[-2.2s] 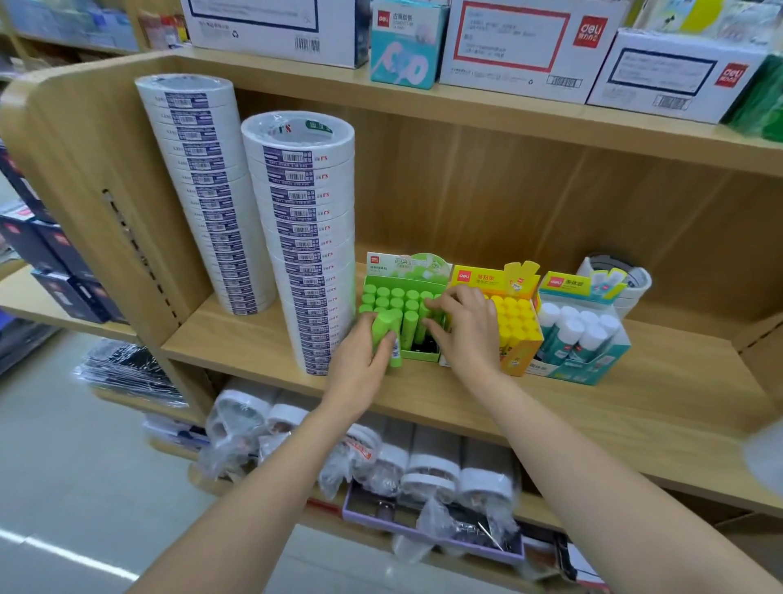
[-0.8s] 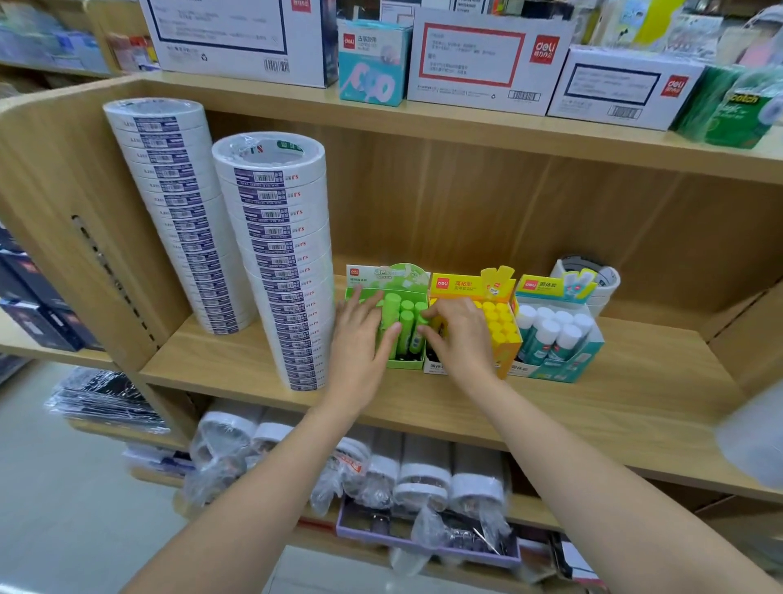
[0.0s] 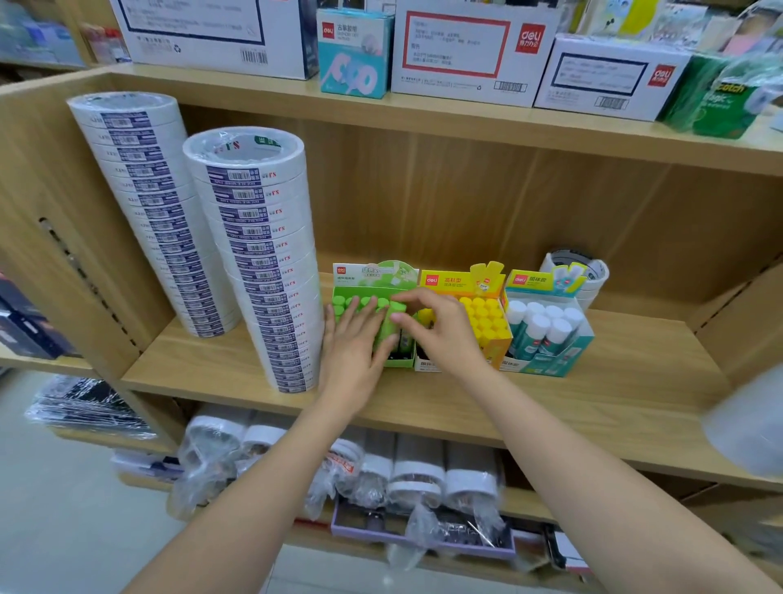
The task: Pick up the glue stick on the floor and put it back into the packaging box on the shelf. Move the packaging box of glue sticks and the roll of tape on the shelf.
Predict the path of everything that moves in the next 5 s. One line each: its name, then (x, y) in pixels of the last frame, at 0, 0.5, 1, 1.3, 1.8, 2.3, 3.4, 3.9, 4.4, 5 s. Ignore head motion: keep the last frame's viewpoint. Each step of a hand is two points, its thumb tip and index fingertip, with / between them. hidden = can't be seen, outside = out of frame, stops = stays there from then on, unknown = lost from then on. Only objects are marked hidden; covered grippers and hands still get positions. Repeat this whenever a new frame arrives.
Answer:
teal glue stick display box: (546, 325) (546, 325) (546, 325) (546, 325) (546, 325) (546, 325) (546, 325) (550, 331) (584, 345) (505, 404)
green glue stick: (391, 318) (394, 329) (394, 330) (394, 331) (395, 338) (396, 338) hidden hidden hidden hidden
left hand: (394, 330)/(382, 299) (367, 353)/(374, 306) (362, 354)/(374, 305) (364, 353)/(374, 305) (363, 352)/(373, 305) (370, 350)/(374, 307) (437, 359)/(424, 316) (488, 359)/(473, 317) (529, 368)/(501, 330) (510, 473)/(454, 395)
right hand: (393, 314)/(392, 297) (395, 330)/(403, 318) (398, 336)/(398, 323) (392, 336)/(399, 325) (386, 337)/(408, 335) (393, 339)/(398, 303) (541, 345)/(561, 298) (561, 364)/(595, 313) (593, 372)/(616, 331) (562, 418)/(545, 364)

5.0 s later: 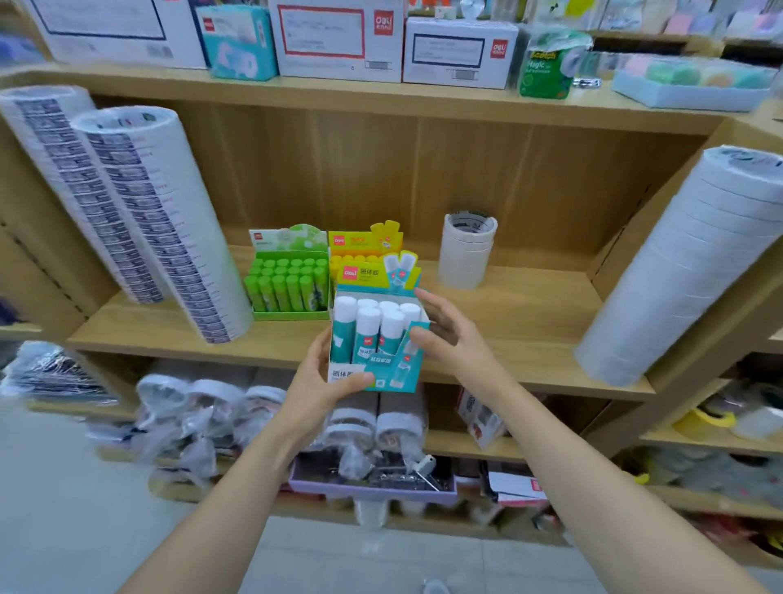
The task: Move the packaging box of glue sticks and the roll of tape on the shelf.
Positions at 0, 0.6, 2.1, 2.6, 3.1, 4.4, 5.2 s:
yellow glue stick display box: (365, 249) (382, 271) (558, 429) outside outside outside outside
teal glue stick display box: (377, 328) (323, 286) (462, 394) outside outside outside outside
left hand: (376, 380)/(347, 330) (341, 326)/(294, 306) (444, 421)/(432, 385) outside/(768, 509) outside outside outside
right hand: (410, 330)/(411, 295) (388, 296)/(398, 271) (556, 448)/(574, 417) outside outside outside outside

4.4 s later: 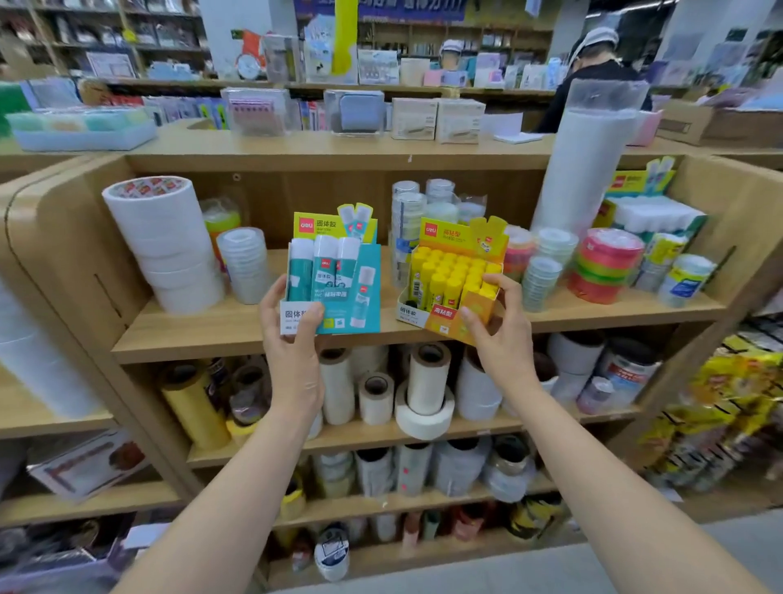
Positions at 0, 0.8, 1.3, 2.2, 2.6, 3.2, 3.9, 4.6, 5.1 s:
teal glue stick display box: (333, 274) (324, 276) (273, 287) (241, 277) stops
yellow glue stick: (333, 257) (333, 257) (333, 257) (333, 257) (324, 272) (308, 297) (326, 306) (327, 309) (309, 316)
yellow glue stick: (341, 261) (341, 261) (341, 261) (341, 261) (334, 253) (324, 303) (340, 297) (352, 302) (349, 302)
green glue stick: (348, 264) (348, 264) (348, 264) (348, 264) (352, 256) (353, 273) (353, 296) (368, 310) (364, 302)
left hand: (322, 304)/(292, 282) (312, 303)/(281, 279) (265, 323)/(232, 287) (265, 310)/(196, 265) (265, 306)/(193, 262) (259, 316)/(191, 264) (251, 336)/(245, 310) (335, 318)/(323, 316) (336, 317)/(314, 311)
right hand: (463, 305)/(485, 277) (334, 311)/(363, 251) (296, 315)/(306, 270) (317, 268)/(321, 248) (305, 279)/(310, 266) (300, 311)/(297, 293) (331, 291)/(334, 275) (342, 311)/(359, 305) (356, 308)/(355, 293)

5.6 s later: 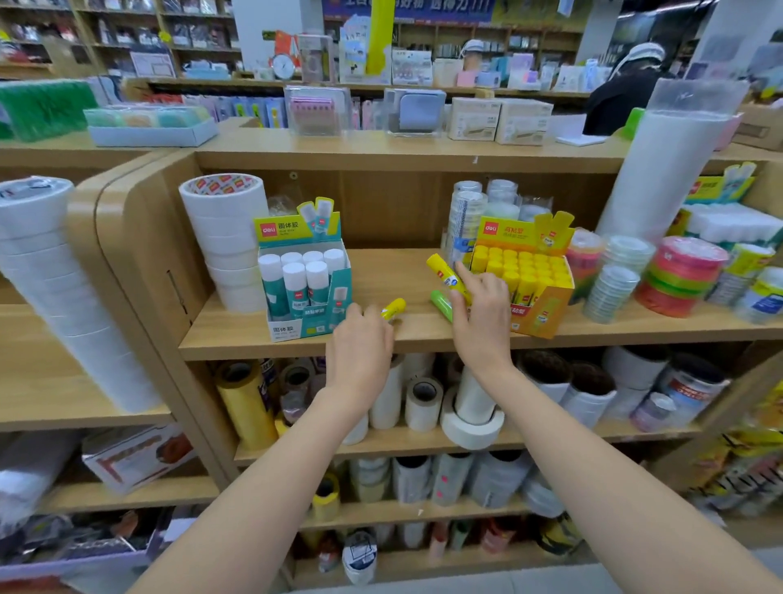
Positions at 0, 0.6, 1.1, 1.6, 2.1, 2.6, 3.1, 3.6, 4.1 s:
yellow glue stick: (391, 310) (467, 278) (460, 286) (474, 269) (477, 268) (482, 269) (490, 279) hidden hidden
yellow glue stick: (447, 276) (545, 269) (559, 258) (538, 259) (505, 282) (502, 280) (505, 284) hidden hidden
left hand: (382, 312)/(379, 320) (473, 279)/(471, 297) (468, 287)/(464, 301) (468, 271)/(478, 274) (475, 271)/(477, 267) (480, 269)/(477, 257) (486, 286)/(492, 261) (485, 295)/(483, 276) (488, 298)/(480, 274)
right hand: (455, 291)/(457, 263) (529, 280)/(551, 264) (543, 271)/(562, 253) (510, 270)/(549, 233) (484, 295)/(510, 267) (491, 289)/(504, 274) (494, 292)/(504, 273) (499, 291)/(506, 272) (502, 286)/(504, 270)

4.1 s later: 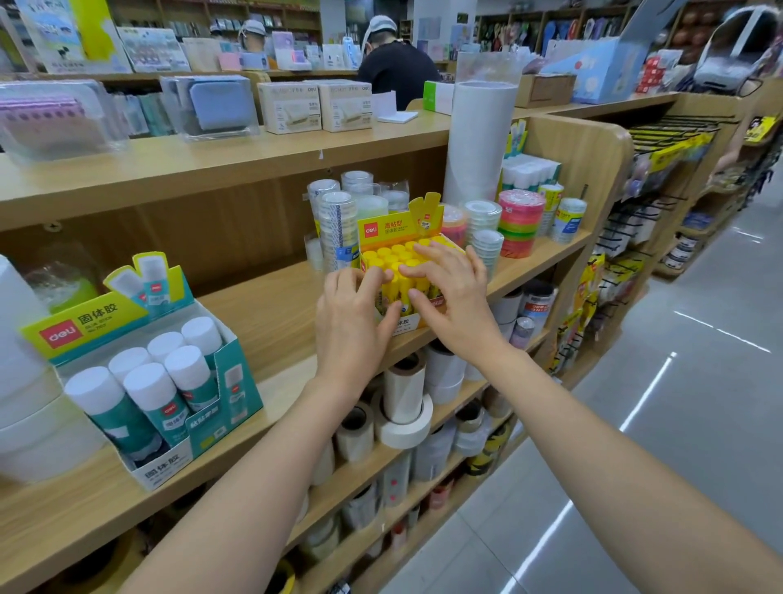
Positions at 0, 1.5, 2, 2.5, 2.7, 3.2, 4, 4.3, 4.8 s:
green glue stick: hidden (303, 485) hidden hidden hidden hidden hidden outside outside
left hand: (399, 303)/(382, 280) (276, 526)/(276, 506) unknown
right hand: (411, 286)/(402, 268) (278, 493)/(251, 469) unknown

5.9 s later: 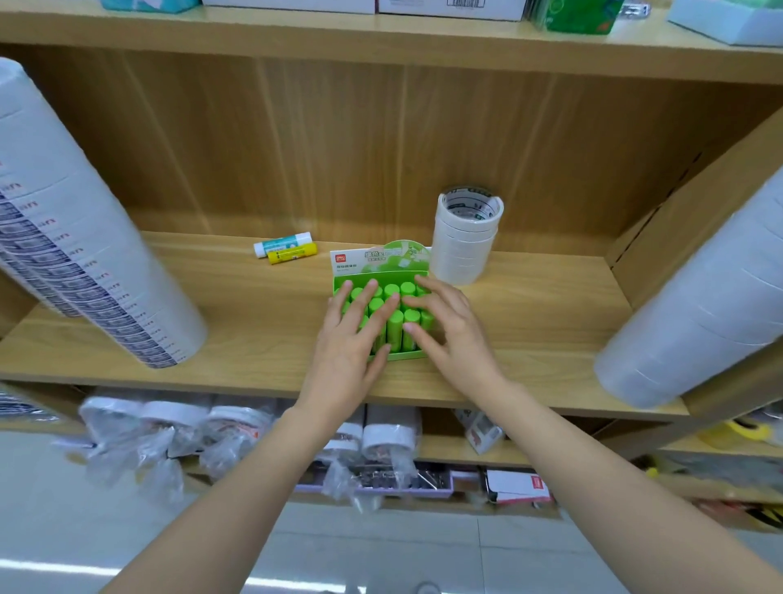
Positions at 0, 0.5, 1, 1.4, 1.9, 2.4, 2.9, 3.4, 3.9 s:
green glue stick display box: (384, 304) (407, 306) (478, 300) (478, 300) (478, 300) (478, 300) (478, 300) (478, 300) (469, 303)
green glue stick: (427, 323) (451, 325) hidden hidden hidden hidden hidden hidden hidden
white and teal glue stick: (283, 244) (283, 244) (283, 244) (283, 244) (312, 266) (312, 288) (317, 296) (428, 361) (529, 334)
yellow glue stick: (292, 254) (292, 254) (292, 254) (292, 254) (317, 279) (329, 301) (356, 294) (450, 366) (543, 343)
left hand: (385, 344)/(392, 293) (406, 338)/(368, 287) (369, 306)/(361, 279) (287, 267)/(273, 230) (319, 286)/(309, 266) (309, 294)/(309, 290) (317, 303)/(317, 293) (420, 365)/(421, 350) (460, 358)/(426, 281)
right hand: (406, 324)/(404, 301) (432, 335)/(428, 293) (428, 276)/(418, 245) (323, 283)/(338, 261) (331, 276)/(345, 257) (333, 305)/(332, 287) (350, 295)/(354, 283) (431, 357)/(425, 346) (536, 321)/(531, 310)

